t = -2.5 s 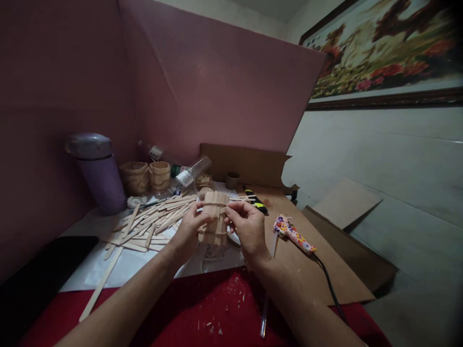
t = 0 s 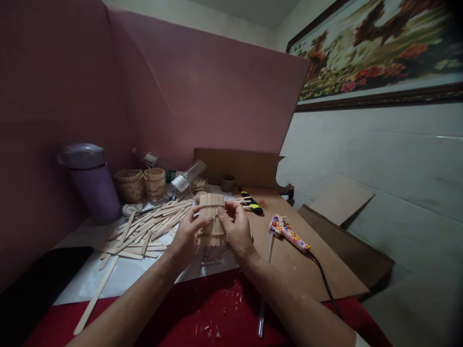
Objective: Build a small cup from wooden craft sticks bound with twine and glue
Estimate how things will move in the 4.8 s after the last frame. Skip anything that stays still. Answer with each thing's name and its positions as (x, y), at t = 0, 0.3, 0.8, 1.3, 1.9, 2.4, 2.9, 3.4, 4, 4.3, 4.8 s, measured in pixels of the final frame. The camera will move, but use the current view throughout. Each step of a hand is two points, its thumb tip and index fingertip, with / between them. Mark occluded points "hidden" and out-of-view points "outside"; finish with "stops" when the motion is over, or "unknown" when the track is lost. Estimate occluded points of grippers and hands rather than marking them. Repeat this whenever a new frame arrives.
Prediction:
twine-bound craft stick cup: (211, 220) (212, 220) (212, 221) (212, 222) (213, 224) (204, 222) (213, 219) (220, 216) (201, 236) (204, 227) (204, 227)
left hand: (212, 216)/(210, 206) (212, 217)/(209, 206) (212, 214)/(209, 208) (213, 214)/(208, 208) (212, 214)/(208, 207) (208, 209)/(199, 201) (198, 201)/(190, 204) (192, 212)/(191, 212) (170, 230)/(177, 231) (184, 219)/(182, 217) (226, 232)/(217, 208)
right hand: (219, 206)/(223, 203) (218, 208)/(222, 203) (217, 209)/(222, 203) (217, 210)/(223, 204) (219, 210)/(224, 203) (202, 225)/(215, 207) unknown

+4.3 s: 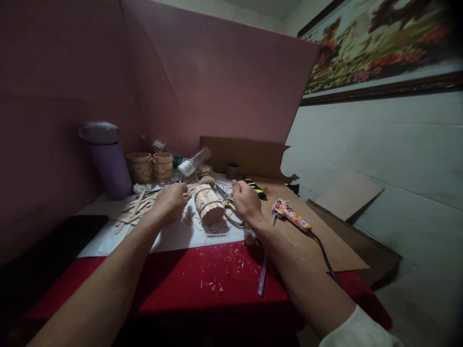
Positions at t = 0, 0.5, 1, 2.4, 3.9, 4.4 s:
wooden craft stick: hidden hidden (247, 186) (235, 176) (227, 222) (239, 215)
left hand: (189, 197)/(188, 196) (229, 207)/(221, 186) (214, 208)/(218, 208) (214, 196)/(223, 193) (208, 178)/(209, 183) (233, 217)/(231, 230)
right hand: (234, 181)/(231, 190) (253, 176)/(249, 180) (258, 178)/(253, 182) (240, 184)/(240, 185) (248, 222)/(242, 229) (245, 211)/(246, 219)

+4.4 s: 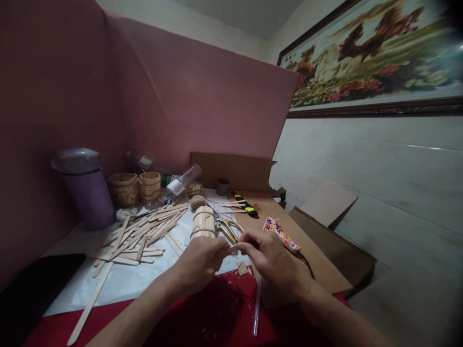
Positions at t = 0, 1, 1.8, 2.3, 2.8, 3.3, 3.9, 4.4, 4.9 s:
gold-handled scissors: (224, 226) (223, 225) (232, 215) (215, 233) (215, 234) (215, 235) (213, 241) stops
wooden craft stick: (233, 248) (184, 210) (189, 208) (185, 221) (186, 212) (185, 206) (192, 211) stops
left hand: (227, 250)/(225, 265) (194, 214)/(191, 219) (198, 205)/(195, 215) (193, 205)/(191, 215) (199, 212)/(196, 211) (191, 202)/(188, 213) (199, 207)/(196, 222) stops
right hand: (239, 242)/(240, 252) (232, 233)/(229, 222) (230, 207)/(219, 217) (223, 235)/(203, 241) unknown

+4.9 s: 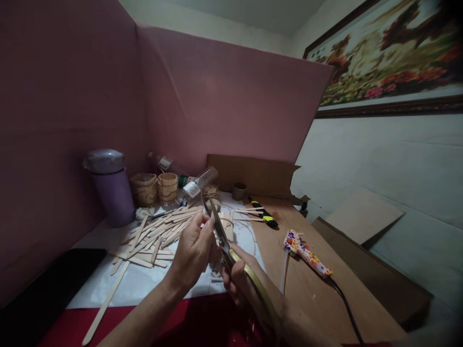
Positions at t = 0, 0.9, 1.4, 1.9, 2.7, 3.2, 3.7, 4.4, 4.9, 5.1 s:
gold-handled scissors: (231, 254) (231, 257) (232, 260) (232, 256) (263, 234) (267, 233) (266, 232) (268, 231) (258, 235) (264, 235)
wooden craft stick: (211, 222) (216, 225) (219, 225) (219, 225) (200, 228) (196, 248) (196, 248) (196, 248) hidden hidden
small cut wooden piece: hidden hidden hidden hidden hidden hidden hidden (239, 199) (235, 241) (229, 243)
left hand: (216, 215)/(212, 231) (221, 220)/(217, 235) (222, 222)/(218, 236) (224, 222)/(219, 238) (203, 222)/(200, 236) (229, 201)/(228, 201) unknown
right hand: (234, 257)/(215, 260) (220, 265)/(214, 258) (216, 265)/(216, 261) (224, 261)/(218, 258) (255, 227)/(250, 235) (258, 225)/(251, 233) (257, 224)/(249, 233) (251, 229)/(252, 227) (238, 238)/(241, 229) (239, 240)/(247, 229)

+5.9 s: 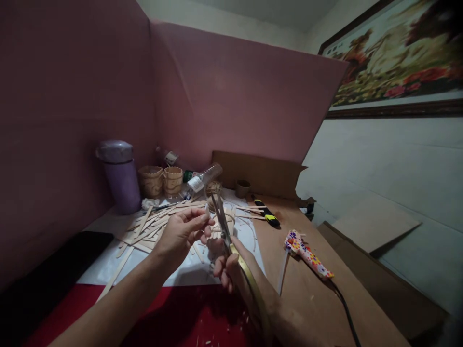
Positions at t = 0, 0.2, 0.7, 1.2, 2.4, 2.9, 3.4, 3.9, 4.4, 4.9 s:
gold-handled scissors: (231, 247) (229, 250) (226, 253) (225, 254) hidden (223, 255) (223, 254) (224, 254) (227, 253) (251, 241)
small cut wooden piece: (211, 216) (208, 214) (205, 216) (206, 217) (207, 217) (208, 218) (207, 218) (210, 219) (213, 221) (228, 239)
left hand: (213, 215)/(209, 218) (212, 214)/(207, 218) (211, 215)/(204, 222) (214, 217)/(204, 225) (212, 216)/(204, 229) (212, 217)/(205, 230) (212, 216)/(205, 230) (215, 218)/(208, 232) (216, 220)/(209, 234) (226, 240)/(223, 250)
right hand: (230, 252)/(215, 247) (229, 257)/(211, 254) (229, 257)/(210, 258) (228, 257)/(210, 259) unknown

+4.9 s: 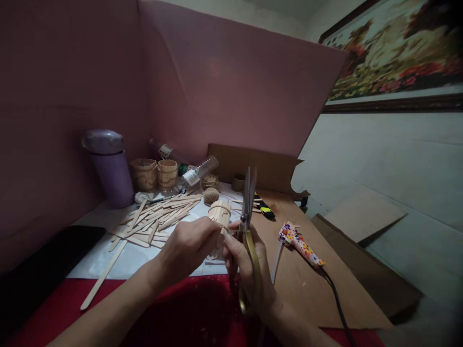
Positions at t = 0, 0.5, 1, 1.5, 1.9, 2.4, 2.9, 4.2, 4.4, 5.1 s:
gold-handled scissors: (246, 232) (251, 230) (253, 236) (235, 235) (221, 242) (220, 245) (220, 244) (223, 242) (228, 237) (249, 217)
small cut wooden piece: (224, 231) (227, 232) (226, 240) (213, 221) (202, 209) (200, 213) (202, 213) stops
left hand: (221, 232)/(218, 242) (222, 237)/(232, 237) (232, 239)/(226, 245) (219, 221)/(212, 231) (207, 209)/(199, 219) (208, 211)/(196, 223) (208, 209)/(202, 224) (211, 212)/(203, 225) stops
right hand: (227, 230)/(229, 229) (229, 235)/(234, 224) (230, 236)/(239, 223) (231, 240)/(219, 233) (228, 252)/(206, 251) (224, 256)/(206, 252) (220, 254)/(208, 253) (215, 246)/(210, 253) (221, 235)/(216, 241) (255, 222)/(255, 221)

